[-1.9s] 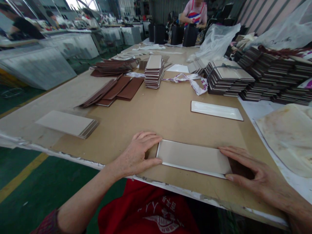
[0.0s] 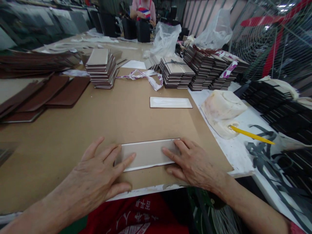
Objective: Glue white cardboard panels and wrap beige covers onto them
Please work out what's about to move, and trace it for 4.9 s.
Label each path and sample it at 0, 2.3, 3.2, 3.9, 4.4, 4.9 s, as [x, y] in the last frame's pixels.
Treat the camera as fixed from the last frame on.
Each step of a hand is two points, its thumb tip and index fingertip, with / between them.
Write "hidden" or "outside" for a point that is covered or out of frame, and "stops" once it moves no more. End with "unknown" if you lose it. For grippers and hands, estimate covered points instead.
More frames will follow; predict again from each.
beige rectangular cover: [148, 154] [99, 55] stops
white glued cardboard panel: [171, 103] [171, 103] [154, 122] [142, 146] [144, 144] [124, 163]
right hand: [170, 168]/[165, 149] [94, 61]/[90, 51] [161, 128]/[156, 114] [160, 143]/[156, 130] [161, 142]/[157, 135] [124, 172]/[108, 154]

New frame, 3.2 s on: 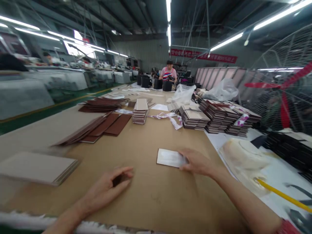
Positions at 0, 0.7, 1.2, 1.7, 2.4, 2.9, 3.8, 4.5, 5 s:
white glued cardboard panel: [178, 160] [167, 182] [167, 181] [169, 190] [166, 182] [167, 188] [166, 184] [163, 183] [162, 182]
beige rectangular cover: [37, 166] [37, 166] [48, 164] [110, 180] [177, 162] [165, 178] stops
left hand: [129, 179]/[135, 168] [32, 181]/[64, 154] [30, 177]/[62, 153] [122, 191]/[135, 164] [136, 191]/[138, 163] [139, 189]/[141, 162] [138, 186]/[142, 164] [140, 187]/[143, 170] [139, 188]/[142, 171]
right hand: [183, 167]/[179, 152] [183, 182]/[179, 168] [184, 182]/[179, 173] [167, 199]/[161, 180] [205, 179]/[200, 163] [194, 190]/[186, 173] [192, 190]/[184, 173] [191, 194]/[183, 174] [192, 195]/[183, 175]

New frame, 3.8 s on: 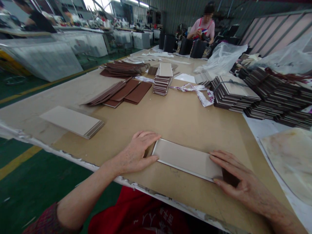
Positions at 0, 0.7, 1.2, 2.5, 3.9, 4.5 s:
beige rectangular cover: [188, 159] [189, 159] [190, 159] [192, 160] [195, 161] [205, 163]
left hand: [157, 157]/[163, 138] [158, 158]/[162, 144] [158, 159]/[161, 144] [156, 159]/[162, 145] [155, 159]/[162, 144] [202, 176]/[206, 161]
right hand: [217, 176]/[210, 157] [216, 180]/[210, 158] [217, 181]/[210, 160] [219, 182]/[209, 164] [220, 180]/[211, 160] [223, 193]/[218, 158]

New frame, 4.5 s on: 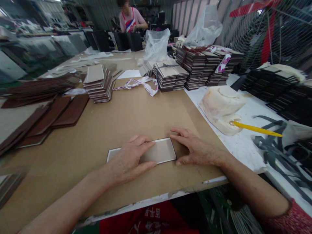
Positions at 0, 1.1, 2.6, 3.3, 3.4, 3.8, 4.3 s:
white glued cardboard panel: [144, 154] [141, 162] [142, 162] [139, 168] stops
beige rectangular cover: [144, 153] [141, 161] [142, 161] [139, 167] stops
left hand: [154, 163]/[156, 147] [164, 160]/[160, 142] [164, 160]/[164, 142] [164, 162]/[164, 143] [164, 161]/[164, 143] [165, 159]/[163, 143] [162, 143]/[160, 144]

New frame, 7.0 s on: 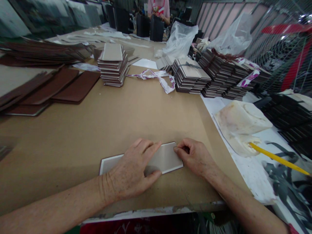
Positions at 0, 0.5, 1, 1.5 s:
left hand: [158, 169]/[162, 145] [157, 170]/[161, 156] stops
right hand: [177, 148]/[178, 153] [177, 149]/[178, 153] [176, 150]/[180, 150] [174, 149]/[170, 145]

